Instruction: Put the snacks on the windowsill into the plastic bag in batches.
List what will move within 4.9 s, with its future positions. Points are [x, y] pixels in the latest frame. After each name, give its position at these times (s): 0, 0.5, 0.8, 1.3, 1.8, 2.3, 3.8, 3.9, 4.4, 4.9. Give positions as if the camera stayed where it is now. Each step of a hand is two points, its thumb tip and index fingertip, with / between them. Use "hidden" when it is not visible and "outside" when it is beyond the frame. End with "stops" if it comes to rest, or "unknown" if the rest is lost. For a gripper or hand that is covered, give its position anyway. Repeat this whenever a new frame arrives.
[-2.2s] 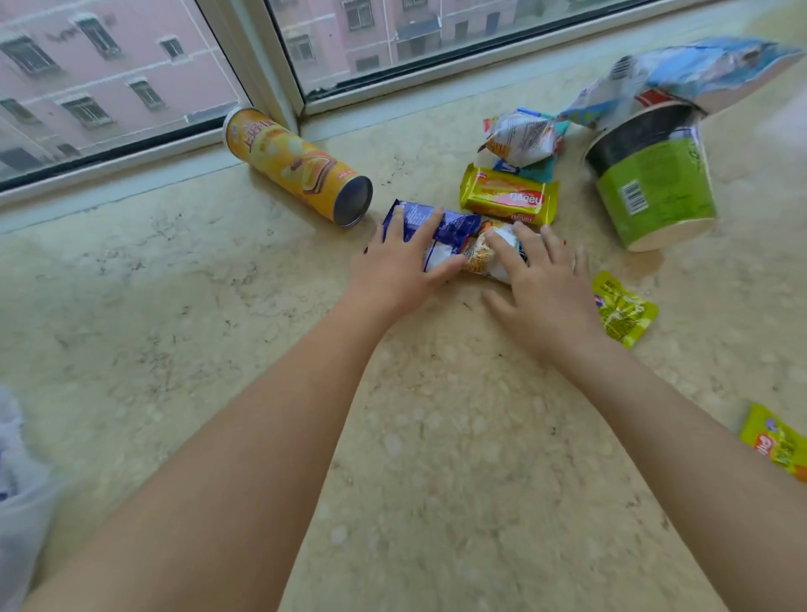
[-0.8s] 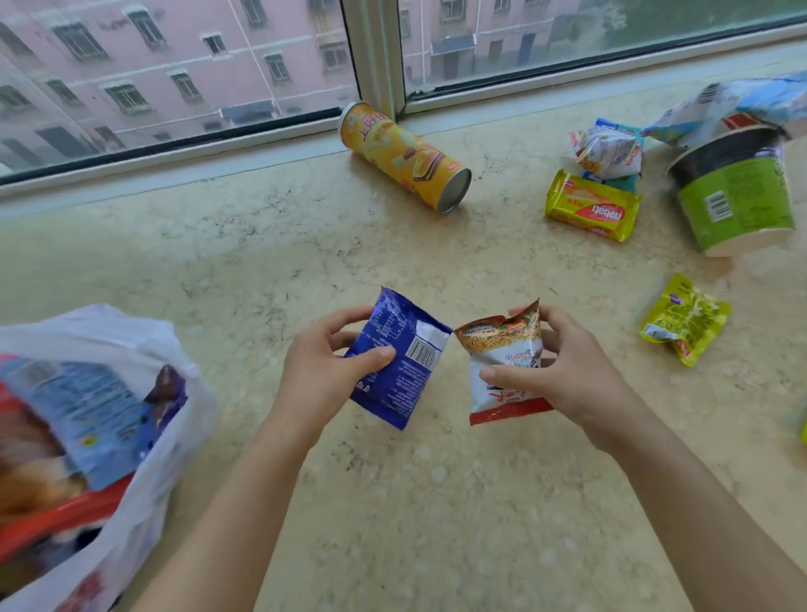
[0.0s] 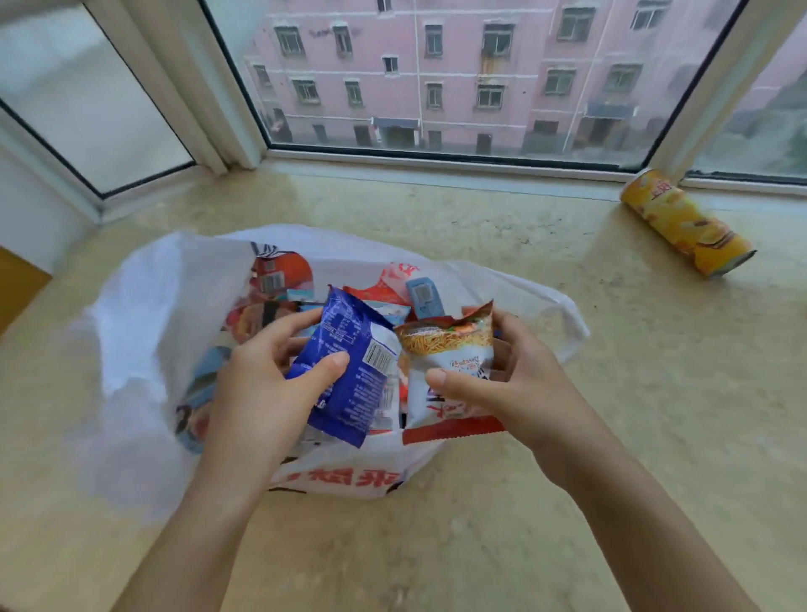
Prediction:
dark blue snack packet: [348, 366] [231, 361] [224, 338] [256, 419] stops
white and red snack packet: [450, 375] [251, 352] [257, 355] [327, 353] stops
yellow-green snack pouch: outside outside outside outside outside outside outside outside [647, 413] [369, 398]
yellow-green snack pouch: outside outside outside outside outside outside outside outside [768, 482] [473, 436]
left hand: [343, 354]/[330, 303] [226, 362]/[190, 311] [255, 370]/[245, 310] [492, 367]/[494, 348] [728, 433]/[737, 412] outside outside outside [657, 421]/[644, 370] [379, 401]/[363, 355]
right hand: [428, 385]/[451, 313] [286, 346]/[308, 287] [300, 354]/[320, 286] [531, 387]/[528, 353] outside outside outside outside [782, 473]/outside [476, 417]/[483, 366]

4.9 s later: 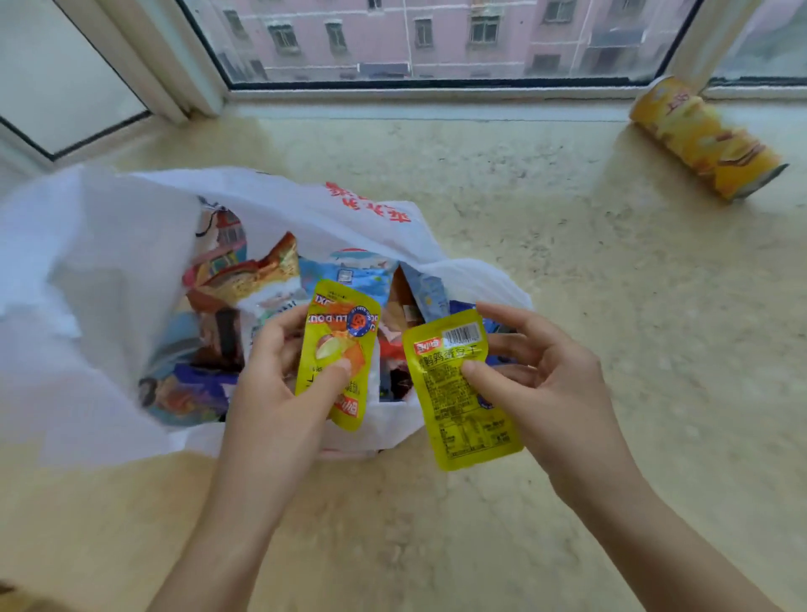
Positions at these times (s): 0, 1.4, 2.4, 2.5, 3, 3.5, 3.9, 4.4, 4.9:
yellow-green snack pouch: [338, 355] [155, 350] stops
yellow-green snack pouch: [462, 390] [209, 343] stops
left hand: [352, 357]/[327, 306] [395, 330]/[400, 288] outside outside outside outside outside outside outside
right hand: [465, 368]/[470, 310] [470, 324]/[458, 294] outside outside outside outside outside outside outside

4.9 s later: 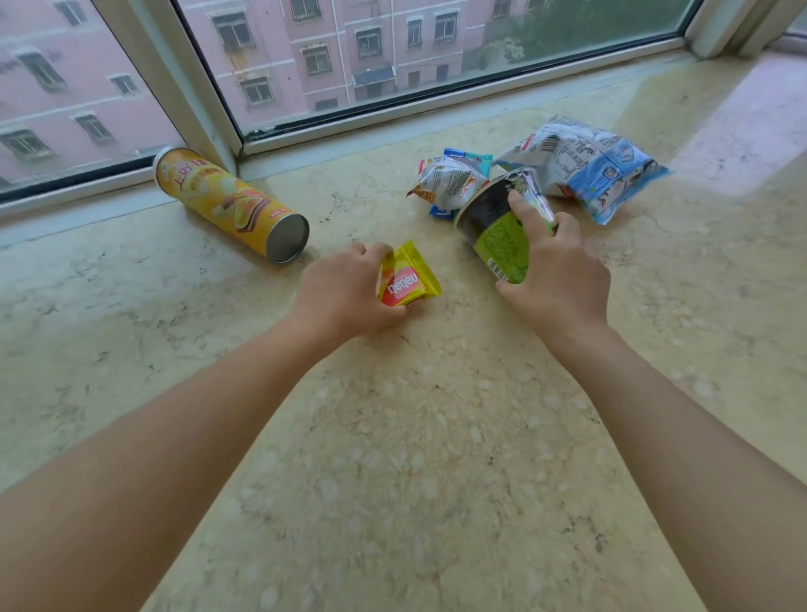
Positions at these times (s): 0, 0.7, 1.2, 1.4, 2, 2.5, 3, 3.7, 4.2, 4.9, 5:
yellow Nabati wafer pack: [400, 279] [41, 548] outside hidden hidden hidden hidden hidden hidden hidden hidden
green and black snack cup: [507, 228] [121, 485] hidden hidden hidden hidden hidden hidden hidden hidden hidden
left hand: [412, 304]/[391, 245] [120, 542]/[66, 462] outside outside outside outside outside outside unknown
right hand: [502, 279]/[516, 193] [210, 514]/[216, 400] outside outside outside outside outside unknown

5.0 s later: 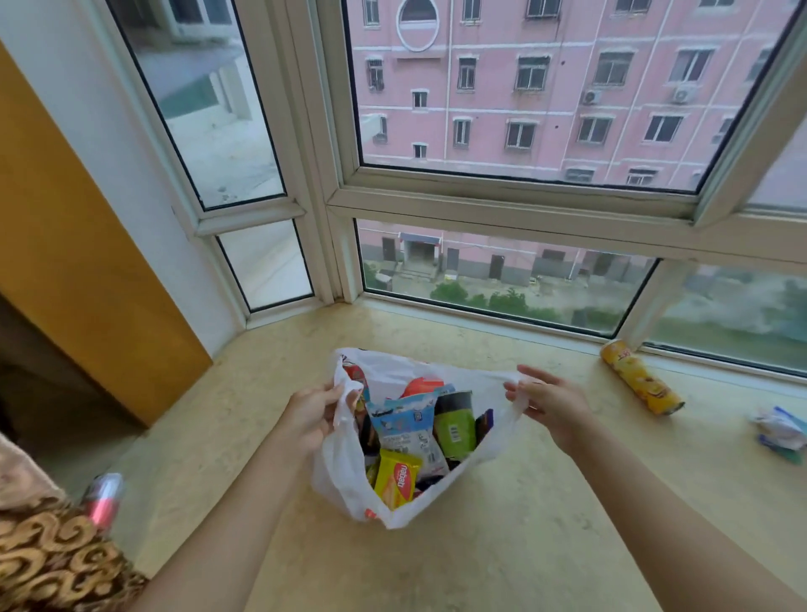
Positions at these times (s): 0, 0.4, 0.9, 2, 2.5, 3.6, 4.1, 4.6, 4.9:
yellow Nabati wafer pack: [397, 478] [457, 466] [496, 536] [483, 513] [475, 517] hidden [433, 541] [448, 581] [448, 581]
green and black snack cup: [455, 425] [513, 425] [563, 480] [550, 455] [556, 464] [549, 464] [539, 490] [544, 509] [544, 509]
white plastic bag: [410, 434] [454, 433] [498, 490] [491, 460] [502, 470] [493, 463] [480, 499] [362, 465] [362, 465]
left hand: [346, 391]/[356, 386] [387, 344]/[392, 333] [439, 423]/[442, 433] [444, 367]/[467, 384] [439, 388]/[448, 374] [433, 348]/[428, 333] [392, 413]/[377, 421] [502, 464]/[497, 407] [568, 503]/[550, 445]
right hand: [518, 386]/[517, 371] [568, 356]/[561, 331] [631, 421]/[617, 404] [598, 393]/[599, 352] [617, 420]/[611, 377] [620, 390]/[631, 331] [590, 440]/[597, 393] [554, 475]/[557, 433] [607, 526]/[604, 479]

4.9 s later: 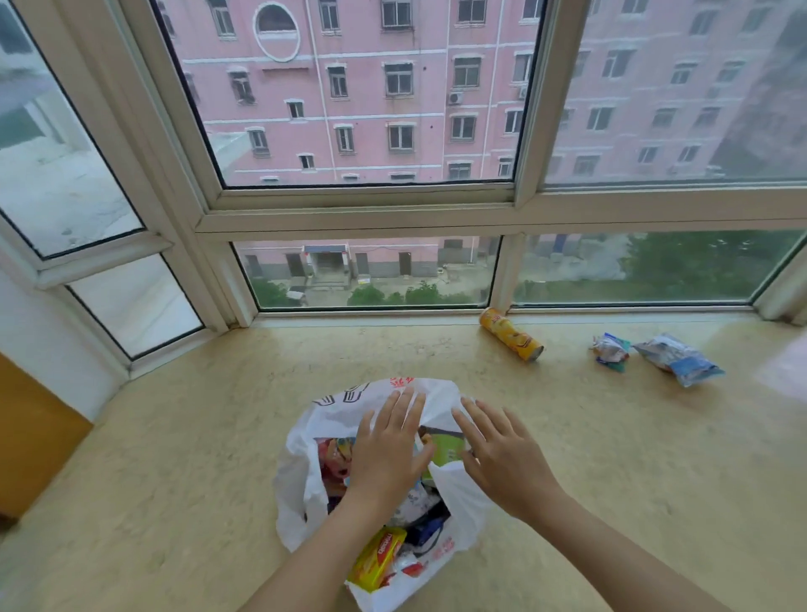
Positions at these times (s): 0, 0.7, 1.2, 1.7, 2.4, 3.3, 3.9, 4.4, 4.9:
yellow chip can: [511, 334] [511, 334] [511, 334] [512, 331] [496, 338] [511, 359] [517, 392] [402, 489] [350, 465]
crumpled white snack packet: [610, 350] [610, 350] [610, 350] [607, 347] [572, 359] [549, 385] [549, 423] [472, 469] [388, 506]
left hand: [434, 444]/[419, 404] [563, 396]/[544, 377] [564, 363]/[554, 337] [547, 343]/[534, 337] [514, 353]/[513, 343] [521, 389]/[509, 347] [528, 436]/[515, 379] [436, 552]/[399, 484] [370, 516]/[337, 471]
right hand: [465, 453]/[463, 418] [597, 401]/[593, 383] [596, 379]/[600, 374] [601, 363]/[609, 351] [571, 371]/[577, 357] [544, 384]/[552, 370] [539, 429]/[549, 410] [469, 484]/[477, 454] [386, 524]/[390, 487]

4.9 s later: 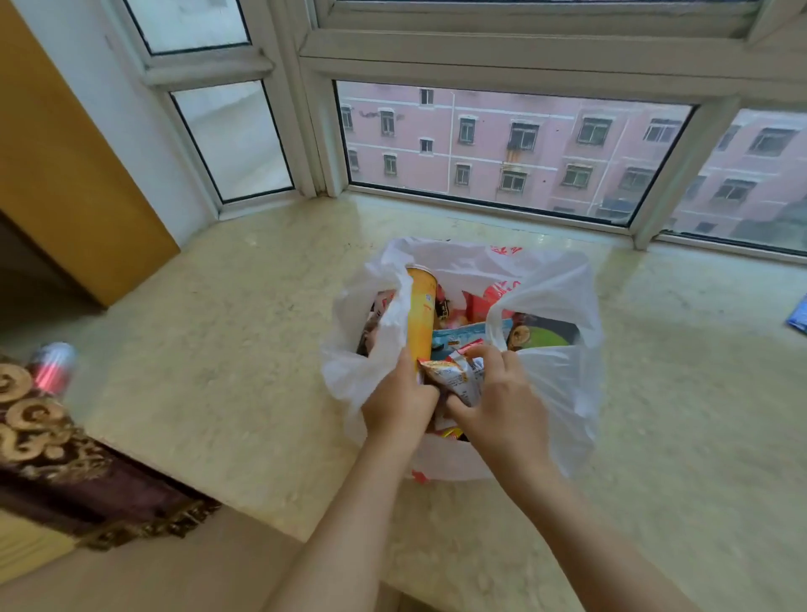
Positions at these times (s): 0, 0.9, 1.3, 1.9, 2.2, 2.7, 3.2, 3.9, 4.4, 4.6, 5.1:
yellow chip can: [417, 326] [406, 363] [408, 362] [408, 362] [408, 362] hidden hidden hidden hidden hidden hidden
crumpled white snack packet: [456, 377] [477, 446] hidden hidden hidden hidden hidden hidden hidden hidden hidden
teal and blue snack packet: [799, 315] [799, 315] [799, 315] [799, 315] [799, 315] [799, 315] [799, 315] outside [776, 340] [762, 350] [711, 394]
left hand: [430, 383]/[401, 318] [454, 403]/[460, 360] [545, 407]/[535, 359] outside outside outside outside outside outside/[803, 353] [795, 373]/[791, 364] [727, 413]/[737, 405]
right hand: [451, 395]/[466, 353] [464, 427]/[483, 372] [548, 464]/[555, 388] outside outside outside outside outside outside outside [795, 451]/outside

